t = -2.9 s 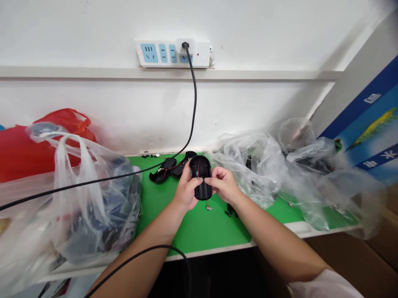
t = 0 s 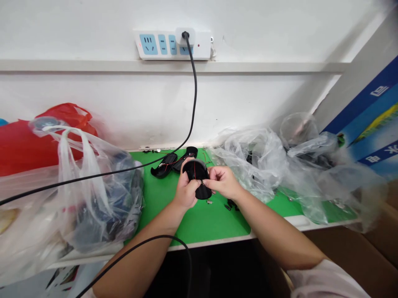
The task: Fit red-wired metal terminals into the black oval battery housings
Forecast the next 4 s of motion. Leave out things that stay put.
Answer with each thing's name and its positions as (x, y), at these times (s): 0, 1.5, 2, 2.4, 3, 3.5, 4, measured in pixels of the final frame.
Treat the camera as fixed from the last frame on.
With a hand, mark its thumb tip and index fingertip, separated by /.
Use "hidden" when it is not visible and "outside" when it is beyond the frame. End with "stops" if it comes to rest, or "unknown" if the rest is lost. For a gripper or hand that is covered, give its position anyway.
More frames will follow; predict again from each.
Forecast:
red-wired metal terminal: (198, 176) (196, 171) (197, 169) (198, 168) (191, 166) hidden hidden
red-wired metal terminal: (209, 202) (209, 202) (209, 202) (209, 202) (209, 202) (210, 187) (212, 172)
left hand: (201, 181)/(193, 160) (209, 178)/(204, 166) (211, 177)/(197, 159) (210, 177)/(197, 159) (202, 171)/(197, 163) (203, 175)/(196, 161) (205, 177)/(193, 158)
right hand: (204, 182)/(215, 184) (211, 172)/(218, 175) (206, 173)/(205, 174) (204, 170)/(204, 176) (212, 178)/(219, 185) (213, 198)/(212, 199) (214, 170)/(212, 159)

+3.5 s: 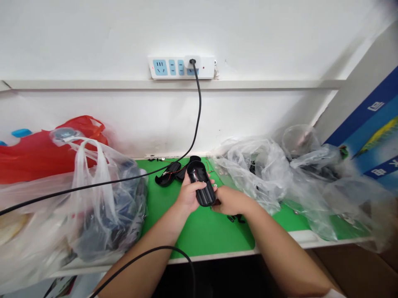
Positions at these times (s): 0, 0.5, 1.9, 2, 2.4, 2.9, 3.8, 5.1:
black oval battery housing: (201, 183) (204, 184) (206, 184) (206, 184) (206, 184) (204, 182) (206, 184) (209, 186)
red-wired metal terminal: (214, 197) (215, 181) (209, 179) (209, 179) (209, 179) (217, 173) (205, 183) (203, 184)
right hand: (216, 208)/(215, 209) (218, 180)/(216, 169) (210, 179)/(211, 180) (210, 179)/(211, 180) (208, 179)/(211, 180) (211, 176)/(213, 177) (214, 180)/(212, 176) (213, 180)/(215, 178)

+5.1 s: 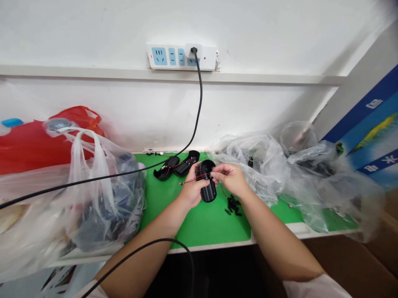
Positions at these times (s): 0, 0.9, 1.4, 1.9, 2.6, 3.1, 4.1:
left hand: (211, 183)/(203, 164) (208, 182)/(202, 163) (208, 180)/(202, 163) (208, 181)/(203, 163) (212, 181)/(203, 163) (213, 180)/(204, 164) (208, 173)/(197, 161)

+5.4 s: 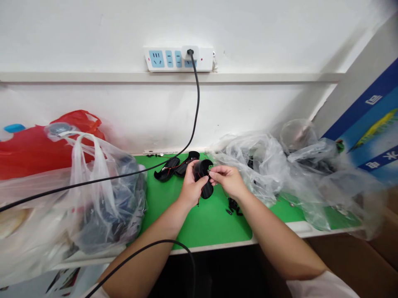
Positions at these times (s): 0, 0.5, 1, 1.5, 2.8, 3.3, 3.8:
black oval battery housing: (205, 177) (204, 176) (203, 176) (202, 176) (198, 175) (199, 176) (194, 172)
red-wired metal terminal: (206, 178) (205, 178) (206, 177) (205, 178) (193, 178) (195, 179) (188, 177)
left hand: (208, 177)/(200, 163) (211, 180)/(200, 163) (210, 180)/(201, 163) (210, 180)/(201, 163) (197, 172)/(194, 163) (201, 177)/(197, 163) (187, 170)/(193, 160)

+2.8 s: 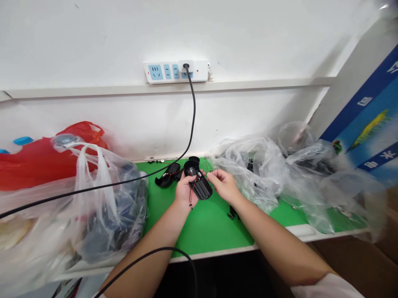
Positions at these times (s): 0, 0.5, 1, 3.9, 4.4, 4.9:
black oval battery housing: hidden hidden hidden (161, 177) (195, 155) (179, 161)
black oval battery housing: (192, 161) (192, 161) (192, 161) (192, 161) (197, 173) (179, 182)
left hand: (197, 177)/(194, 169) (201, 182)/(197, 168) (187, 175)/(193, 166) (194, 175)/(189, 168) (194, 164)/(187, 148) (183, 170)/(170, 157)
right hand: (208, 174)/(210, 180) (211, 181)/(205, 181) (206, 181)/(205, 175) unknown

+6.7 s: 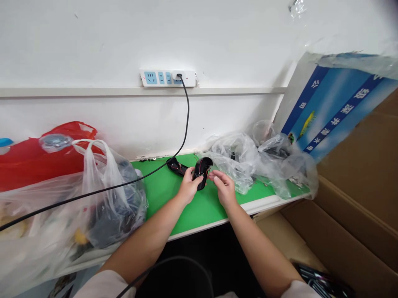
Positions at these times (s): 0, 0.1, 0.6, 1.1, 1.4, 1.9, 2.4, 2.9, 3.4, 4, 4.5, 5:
black oval battery housing: (202, 172) (199, 170) (204, 173) (205, 174) (206, 175) (207, 176) (207, 176) (208, 176) (208, 176) (209, 175) (207, 177) (192, 173)
left hand: (204, 177)/(198, 171) (201, 175)/(195, 169) (205, 179)/(199, 171) (206, 179)/(200, 171) (207, 180)/(200, 172) (209, 180)/(201, 173) (209, 180)/(202, 173) (210, 181)/(202, 173) (210, 181)/(203, 174) (210, 181)/(203, 173) (208, 182)/(202, 173) (198, 170)/(193, 167)
right hand: (217, 177)/(213, 172) (232, 174)/(214, 171) (212, 176)/(212, 175) (215, 175)/(212, 175) (215, 175)/(214, 176) (213, 175)/(212, 176) (212, 174)/(211, 175) (214, 175)/(212, 176) (213, 175)/(212, 177) (212, 176)/(213, 178) (213, 175)/(215, 177) (220, 174)/(216, 177)

